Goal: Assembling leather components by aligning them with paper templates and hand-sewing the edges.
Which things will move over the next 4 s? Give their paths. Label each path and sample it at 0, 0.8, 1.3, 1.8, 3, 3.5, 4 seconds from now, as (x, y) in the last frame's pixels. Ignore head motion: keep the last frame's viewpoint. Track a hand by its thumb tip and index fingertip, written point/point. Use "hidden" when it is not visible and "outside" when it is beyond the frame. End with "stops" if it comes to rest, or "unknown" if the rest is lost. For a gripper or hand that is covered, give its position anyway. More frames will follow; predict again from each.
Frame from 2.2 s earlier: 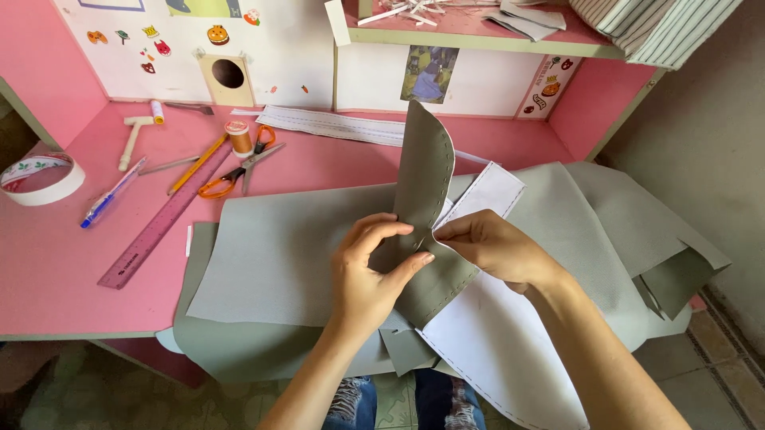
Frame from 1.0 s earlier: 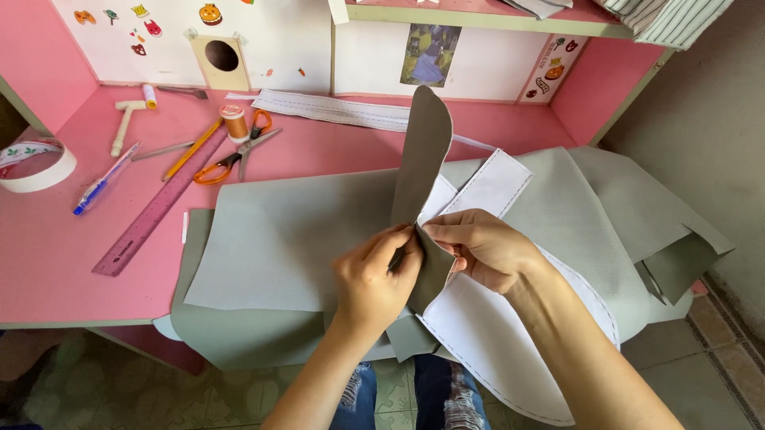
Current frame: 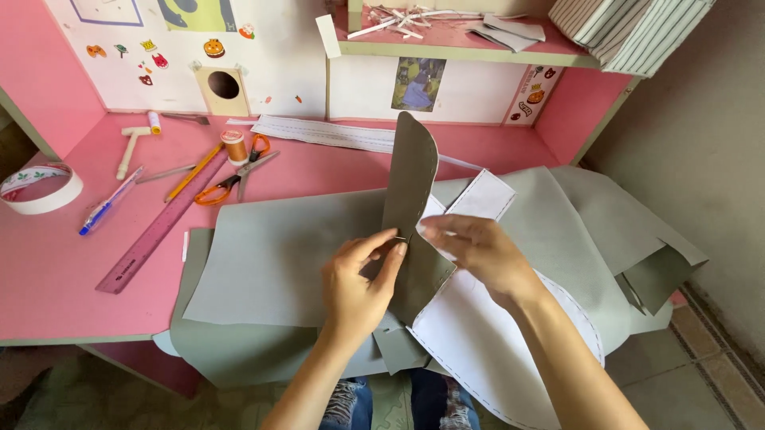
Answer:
grey leather piece with white template backing and strap: (457, 275) (452, 289) (468, 278) (457, 274) (460, 274) (474, 275) (465, 276)
sewing needle with thread: (399, 239) (341, 223) (214, 198) (314, 277) (358, 206) (333, 225) (314, 234)
left hand: (398, 248)/(393, 232) (329, 218)/(340, 218) (211, 205)/(223, 206) (316, 280)/(292, 311) (355, 211)/(315, 220) (335, 221)/(287, 240) (313, 225)/(268, 248)
right hand: (426, 232)/(421, 226) (406, 231)/(414, 228) (433, 227)/(432, 232) (432, 309)/(397, 278) (353, 339)/(361, 276) (378, 335)/(373, 260) (342, 368)/(348, 269)

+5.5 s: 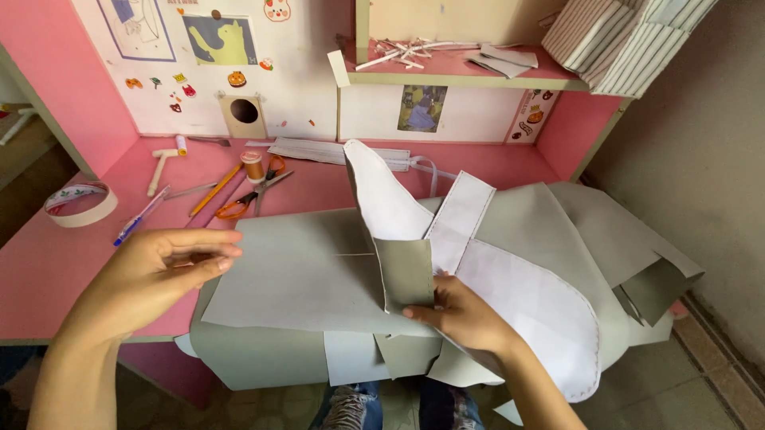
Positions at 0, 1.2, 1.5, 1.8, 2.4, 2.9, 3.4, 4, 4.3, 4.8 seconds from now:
grey leather piece with white template backing and strap: (452, 269) (448, 253) (448, 253) (432, 261) (423, 278) (435, 281) (436, 281) stops
sewing needle with thread: (237, 252) (350, 298) (351, 257) (338, 246) (364, 255) (374, 255) (379, 254) stops
left hand: (225, 263)/(243, 248) (344, 296)/(299, 192) (342, 261)/(344, 237) (326, 257)/(328, 263) (358, 259)/(362, 257) (370, 259)/(372, 258) (367, 261)/(373, 261) stops
right hand: (403, 312)/(412, 314) (359, 287)/(340, 270) (357, 264)/(354, 261) (361, 233)/(375, 209) (385, 228)/(404, 257) (400, 233)/(395, 249) stops

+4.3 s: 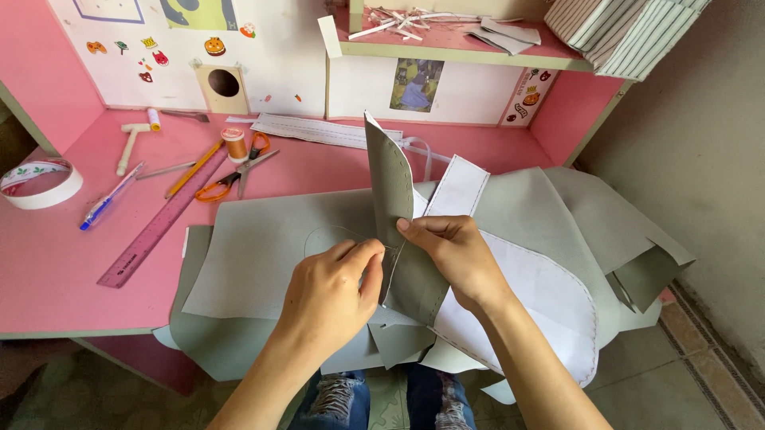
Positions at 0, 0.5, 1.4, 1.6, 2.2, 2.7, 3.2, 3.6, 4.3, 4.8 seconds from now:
right hand: (404, 225)/(395, 235) (405, 227)/(396, 236) (403, 227)/(396, 235) (409, 234)/(398, 238) (394, 237)/(386, 235) (409, 243)/(398, 241) (400, 238)/(394, 240) stops

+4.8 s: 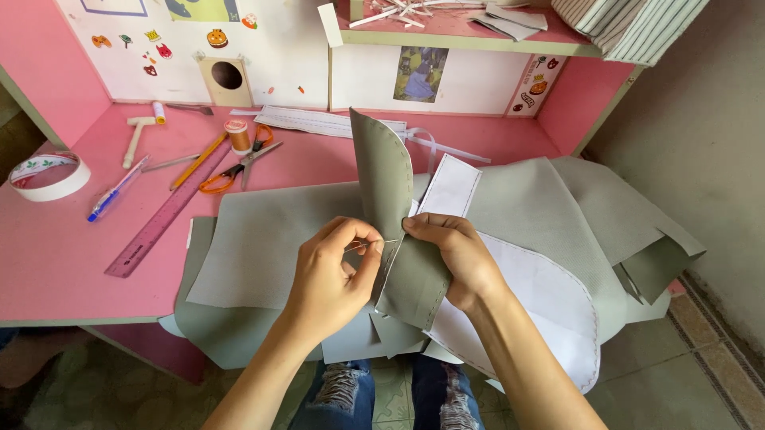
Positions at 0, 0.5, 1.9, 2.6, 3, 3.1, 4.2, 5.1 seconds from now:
grey leather piece with white template backing and strap: (445, 272) (444, 271) (454, 252) stops
left hand: (373, 246)/(378, 250) (383, 249)/(380, 248) (368, 256)/(366, 256) (360, 236)/(366, 248) (353, 237)/(360, 251) (352, 237)/(358, 251) (344, 237)/(358, 243) (343, 245)/(360, 265)
right hand: (402, 222)/(399, 233) (403, 222)/(401, 235) (405, 241)/(395, 238) (412, 242)/(400, 235) (408, 241)/(396, 236) (408, 241)/(395, 236) (404, 241)/(391, 236) (395, 244)/(384, 238)

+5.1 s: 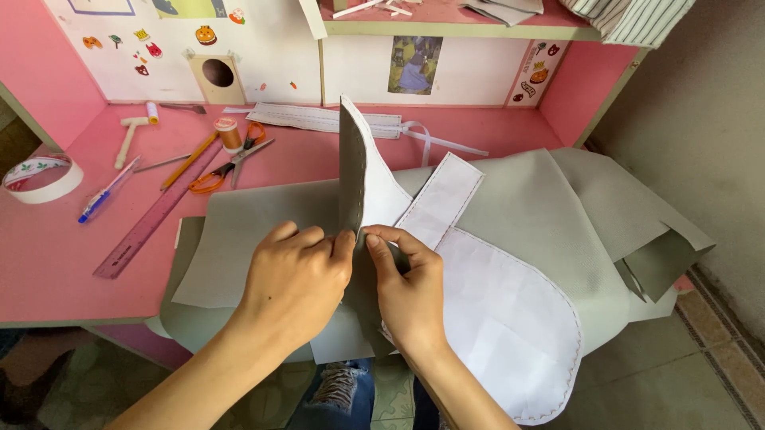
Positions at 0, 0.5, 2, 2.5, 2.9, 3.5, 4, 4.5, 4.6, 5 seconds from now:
grey leather piece with white template backing and strap: (440, 251) (434, 247) (418, 244) (417, 237) (390, 247) (401, 248) (370, 251) (387, 259) (384, 256) (372, 246)
sewing needle with thread: (356, 236) (341, 238) hidden (351, 228) (346, 228) (350, 213) (371, 214) (445, 165) (477, 161) (505, 204)
left hand: (315, 244)/(333, 264) (325, 238)/(330, 249) (330, 238)/(324, 219) (327, 279)/(326, 238) (332, 229)/(331, 215) (338, 222)/(343, 213) (306, 197)/(307, 203) (322, 197)/(320, 206) (313, 195)/(309, 206) (298, 184)/(294, 213)
right hand: (373, 242)/(362, 236) (373, 238)/(363, 235) (357, 249)/(350, 236) (354, 232)/(350, 242) (351, 229)/(350, 246) (356, 215)/(345, 225) (379, 220)/(374, 225) (442, 174)/(433, 179) (475, 174)/(462, 181) (503, 217)/(502, 234)

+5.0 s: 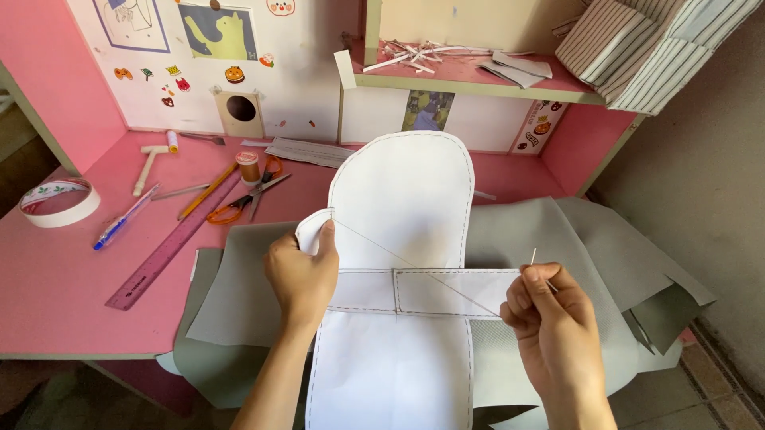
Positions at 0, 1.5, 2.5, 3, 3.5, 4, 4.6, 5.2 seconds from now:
grey leather piece with white template backing and strap: (397, 290) (394, 281) (397, 281) (403, 284) (406, 286) (407, 288) (408, 296) (410, 299)
sewing needle with thread: (532, 259) (347, 228) (346, 236) (362, 245) (358, 241) (357, 242) (375, 251) (378, 252)
left hand: (328, 226)/(322, 254) (334, 227)/(334, 220) (333, 237)/(331, 232) (338, 249)/(349, 242) (340, 249)/(345, 242) (346, 251)/(348, 236) (361, 259)/(366, 249) (360, 268)/(373, 256)
right hand: (529, 271)/(530, 288) (353, 234)/(337, 236) (350, 242)/(342, 251) (361, 245)/(359, 261) (361, 246)/(355, 261) (366, 244)/(360, 260) (378, 256)/(375, 267) (395, 263)/(389, 271)

